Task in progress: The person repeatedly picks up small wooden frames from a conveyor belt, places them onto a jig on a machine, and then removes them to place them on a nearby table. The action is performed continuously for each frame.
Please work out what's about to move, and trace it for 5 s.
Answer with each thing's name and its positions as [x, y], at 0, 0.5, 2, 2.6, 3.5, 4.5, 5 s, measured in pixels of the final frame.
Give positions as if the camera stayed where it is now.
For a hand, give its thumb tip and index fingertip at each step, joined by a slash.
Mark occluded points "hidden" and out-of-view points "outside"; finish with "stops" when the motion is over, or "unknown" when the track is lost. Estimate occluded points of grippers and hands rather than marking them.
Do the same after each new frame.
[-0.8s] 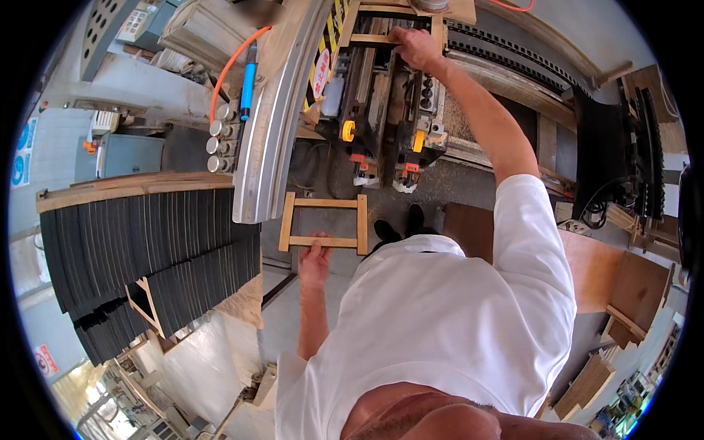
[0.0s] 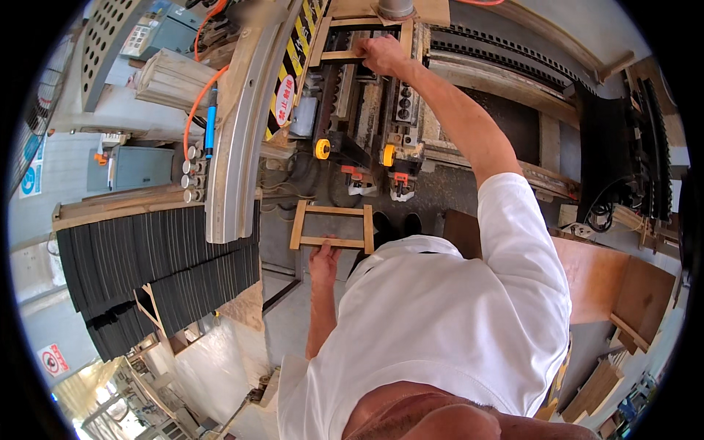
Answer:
small rectangular wooden frame: [332, 227] [317, 232] [143, 321] [145, 310] stops
left hand: [326, 242]/[326, 235] [317, 248]/[316, 241] [144, 316]/[148, 310] [172, 324]/[181, 315] [328, 268]/[328, 269] [334, 263]/[334, 270] [351, 258]/[352, 261]
right hand: [371, 58]/[362, 53] [371, 57]/[360, 52] [350, 240]/[346, 232] [393, 226]/[389, 217] [427, 56]/[428, 42] [444, 27]/[452, 16] [444, 26]/[452, 14]

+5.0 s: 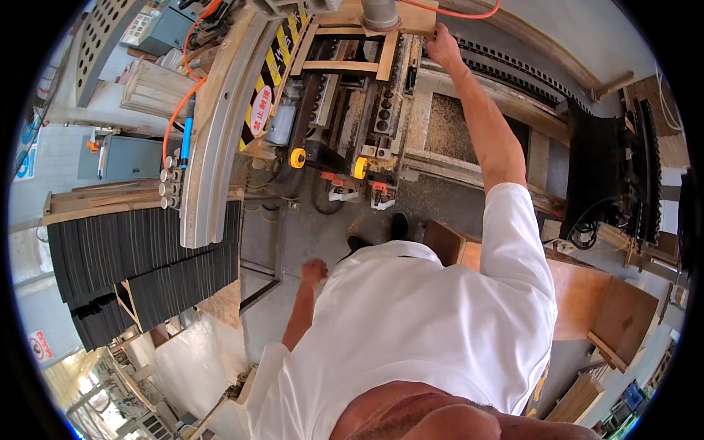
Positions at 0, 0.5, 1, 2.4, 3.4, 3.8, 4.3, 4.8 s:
small rectangular wooden frame: [344, 49] [342, 51] [344, 88] [343, 51] [339, 53] [343, 48] [337, 54] [341, 58]
left hand: [327, 264]/[327, 268] [333, 98]/[342, 98] [328, 99]/[338, 97] [336, 66]/[344, 75] [311, 248]/[315, 250] [295, 242]/[299, 242] [321, 229]/[325, 233] [316, 253]/[321, 255]
right hand: [430, 38]/[440, 25] [360, 76]/[360, 68] [359, 71]/[360, 68] [369, 76]/[364, 69] [343, 74]/[341, 64] [341, 77]/[339, 63] [342, 77]/[332, 69] [350, 70]/[346, 62]

